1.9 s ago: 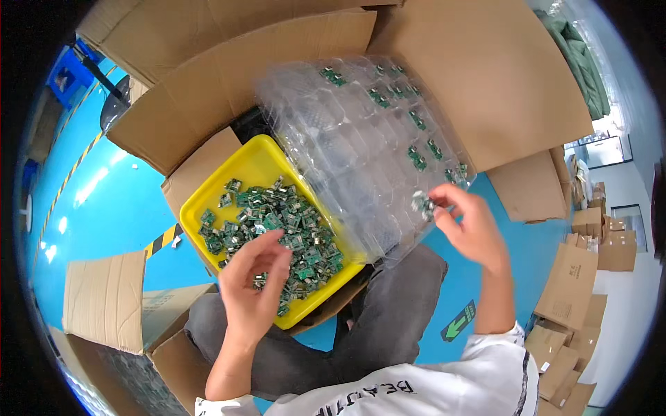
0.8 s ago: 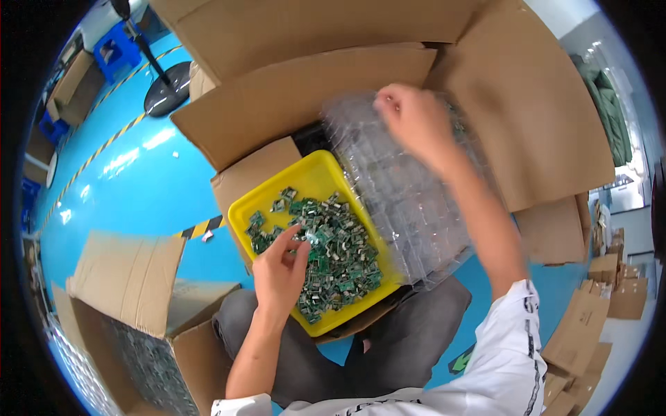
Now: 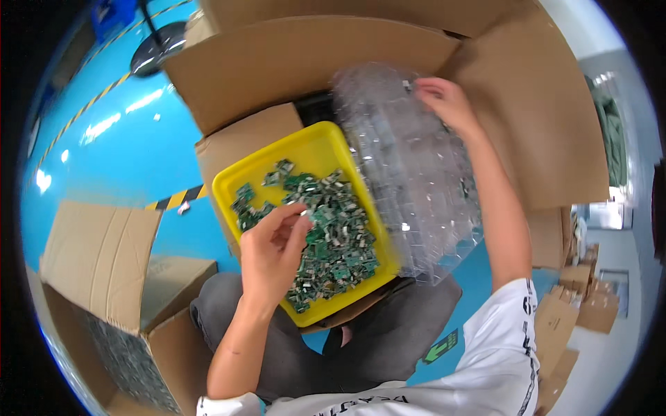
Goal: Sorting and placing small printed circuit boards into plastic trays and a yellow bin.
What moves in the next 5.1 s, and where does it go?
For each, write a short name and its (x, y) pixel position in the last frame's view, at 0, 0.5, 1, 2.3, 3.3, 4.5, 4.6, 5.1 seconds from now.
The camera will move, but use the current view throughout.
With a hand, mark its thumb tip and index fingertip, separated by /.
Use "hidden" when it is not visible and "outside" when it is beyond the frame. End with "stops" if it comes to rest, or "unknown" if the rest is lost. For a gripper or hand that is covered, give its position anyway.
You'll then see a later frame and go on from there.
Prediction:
small green circuit board: (410, 86) (429, 89) (358, 268) (329, 273) hidden hidden hidden hidden
small green circuit board: (463, 198) (463, 198) (463, 198) (463, 198) (463, 198) (372, 249) hidden hidden
left hand: (303, 220)/(301, 209) (275, 222)/(269, 199) (340, 282)/(333, 243) (313, 274)/(315, 270) (297, 253)/(296, 230) (305, 240)/(297, 205) (280, 237)/(269, 199) (284, 232)/(285, 219)
right hand: (418, 91)/(415, 83) (404, 88)/(407, 87) (368, 271)/(348, 275) (322, 278)/(321, 259) (401, 298)/(413, 268) (325, 269)/(324, 235) (400, 245)/(396, 221) (469, 188)/(476, 177)

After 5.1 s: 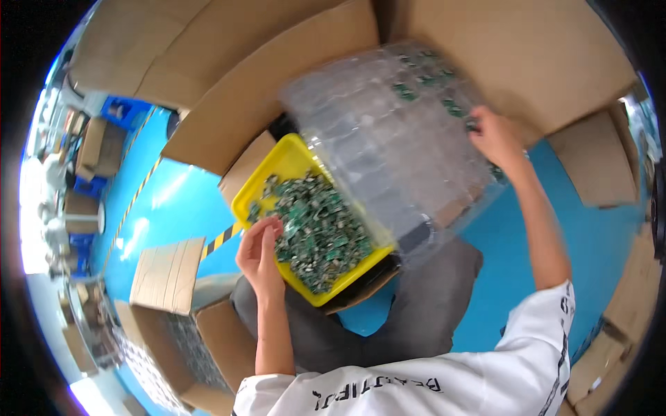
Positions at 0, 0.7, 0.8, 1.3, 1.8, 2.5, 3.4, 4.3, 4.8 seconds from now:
small green circuit board: (473, 125) (266, 231) (267, 211) hidden hidden hidden hidden hidden hidden
small green circuit board: (496, 173) (496, 173) (496, 173) (484, 161) (532, 130) (511, 140) (305, 254) (350, 239) (326, 252)
small green circuit board: (501, 154) (501, 154) (501, 154) (501, 154) (501, 154) (514, 140) hidden hidden hidden
small green circuit board: (453, 107) (453, 107) (453, 107) (453, 107) (453, 107) (430, 110) (282, 253) (297, 246) (305, 242)
left hand: (265, 231)/(265, 221) (265, 238)/(262, 224) (258, 224)/(254, 209) (257, 219)/(253, 206) (251, 229)/(252, 219) (436, 109)/(435, 104) (270, 249)/(273, 233) (311, 244)/(304, 221) (290, 248)/(281, 232)
right hand: (470, 132)/(475, 116) (275, 239)/(272, 220) (273, 233)/(271, 209) (480, 165)/(489, 163) (520, 134)/(520, 128) (507, 148)/(507, 150) (298, 258)/(292, 245) (325, 235)/(331, 215) (303, 251)/(303, 240)

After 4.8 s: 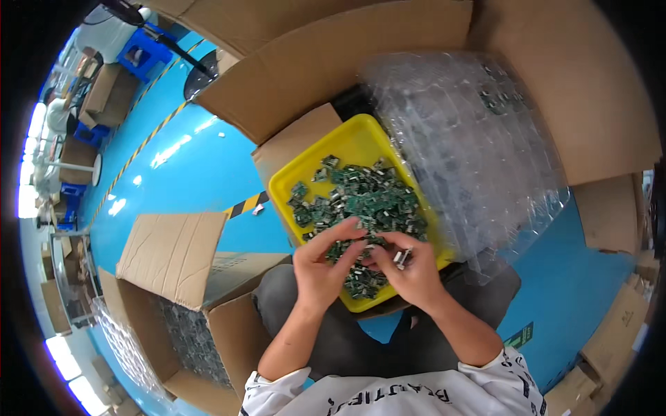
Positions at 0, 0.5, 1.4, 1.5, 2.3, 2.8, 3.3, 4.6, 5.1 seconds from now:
small green circuit board: (402, 258) (407, 277) (388, 244) (383, 247) hidden hidden hidden hidden hidden
small green circuit board: (373, 240) (373, 258) hidden hidden hidden hidden hidden hidden hidden
small green circuit board: (489, 101) (489, 101) (489, 101) (489, 101) (495, 104) (529, 83) hidden hidden hidden
small green circuit board: (509, 105) (509, 105) (509, 105) (509, 105) (509, 105) (509, 105) (484, 105) (558, 123) (536, 240)
small green circuit board: (521, 101) (521, 101) (521, 101) (521, 101) (521, 101) (521, 101) (521, 101) (558, 109) (553, 236)
small green circuit board: (504, 78) (504, 78) (504, 78) (504, 78) (504, 78) (504, 78) hidden (496, 76) (509, 57)
left hand: (360, 246)/(355, 225) (359, 256)/(354, 229) (379, 259)/(376, 225) (377, 257)/(375, 230) (341, 228)/(333, 205) (325, 209)/(318, 192) (487, 79)/(488, 71) (497, 63)/(492, 61) (511, 59)/(504, 61)
right hand: (373, 252)/(372, 238) (375, 271)/(369, 261) (378, 261)/(384, 231) (377, 261)/(377, 237) (497, 116)/(495, 108) (526, 79)/(523, 79) (498, 113)/(495, 102) (569, 111)/(552, 98) (562, 229)/(552, 219)

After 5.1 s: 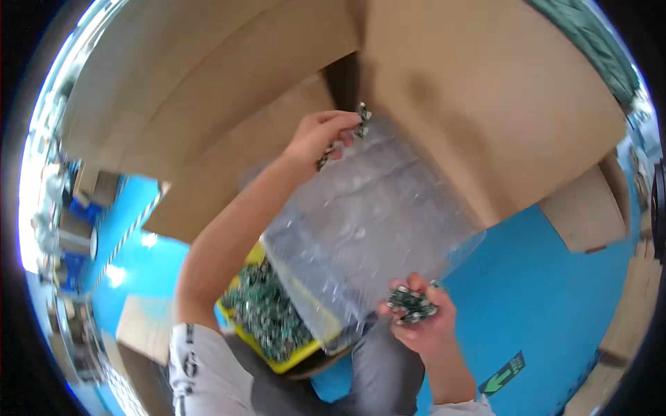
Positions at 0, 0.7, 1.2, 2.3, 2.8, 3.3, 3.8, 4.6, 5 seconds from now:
small green circuit board: (362, 120) (233, 314) (237, 310) hidden hidden hidden hidden hidden hidden
left hand: (354, 126)/(356, 127) (249, 316)/(246, 301) (256, 318)/(251, 308) (233, 293)/(238, 279) (225, 290)/(229, 284) (239, 299)/(234, 289) stops
right hand: (434, 291)/(413, 285) (258, 317)/(259, 303) (259, 312)/(260, 301) (248, 311)/(250, 301) stops

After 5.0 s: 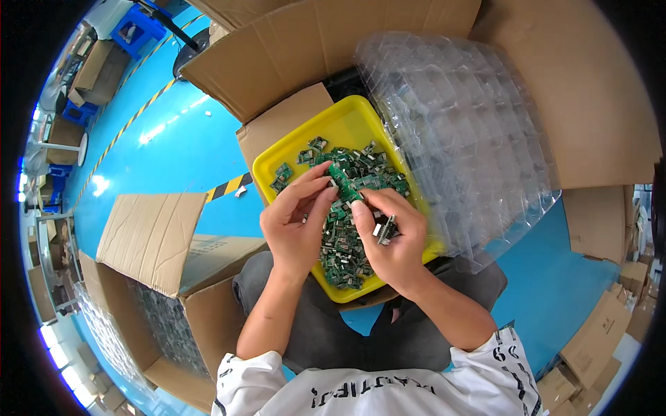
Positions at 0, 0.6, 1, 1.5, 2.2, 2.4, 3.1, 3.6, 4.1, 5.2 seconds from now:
left hand: (330, 192)/(326, 177) (306, 188)/(318, 186) (307, 174)/(322, 177) (337, 191)/(329, 164) (322, 192)/(322, 176) (329, 197)/(324, 179) (317, 181)/(316, 164) (332, 198)/(328, 175) (324, 195)/(321, 175) (321, 192)/(316, 177)
right hand: (356, 206)/(360, 193) (349, 211)/(347, 203) (349, 197)/(345, 193) (367, 169)/(357, 175) (366, 172)/(356, 170) (351, 186)/(347, 174) (352, 174)/(346, 160) (359, 177)/(337, 176) (345, 203)/(342, 177) (341, 197)/(339, 179)

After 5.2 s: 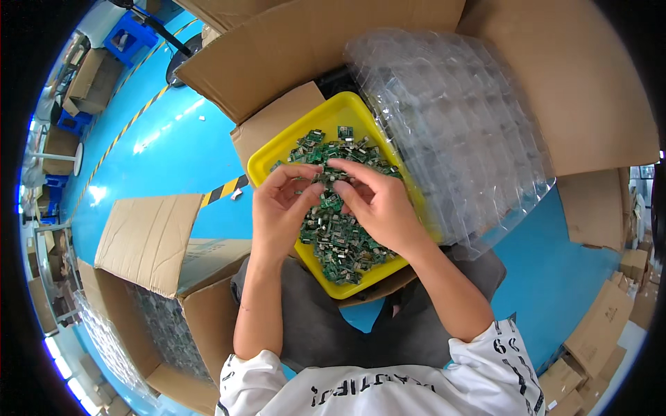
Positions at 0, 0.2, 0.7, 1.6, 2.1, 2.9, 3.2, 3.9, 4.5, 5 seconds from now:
clear plastic compartment tray: (453, 135) (453, 135) (453, 135) (470, 127) (454, 113) (435, 134) stops
clear tray full of circuit boards: (164, 329) (164, 329) (164, 329) (164, 329) (164, 329) (194, 323) (192, 326) (167, 352) (159, 356) (179, 322)
left hand: (318, 187)/(312, 172) (317, 189)/(311, 178) (303, 179)/(291, 153) (419, 164)/(386, 127) (445, 193)/(407, 139) (208, 358)/(210, 361) (215, 364)/(212, 368) (200, 391)/(195, 394) (188, 396)/(178, 396) (162, 347)/(144, 332)
right hand: (337, 191)/(335, 173) (336, 190)/(333, 173) (337, 235)/(328, 204) (452, 157)/(470, 126) (474, 127)/(480, 105) (167, 285)/(173, 257) (190, 270)/(183, 259) (150, 283)/(137, 272) (163, 281)/(146, 261) (253, 321)/(254, 280)

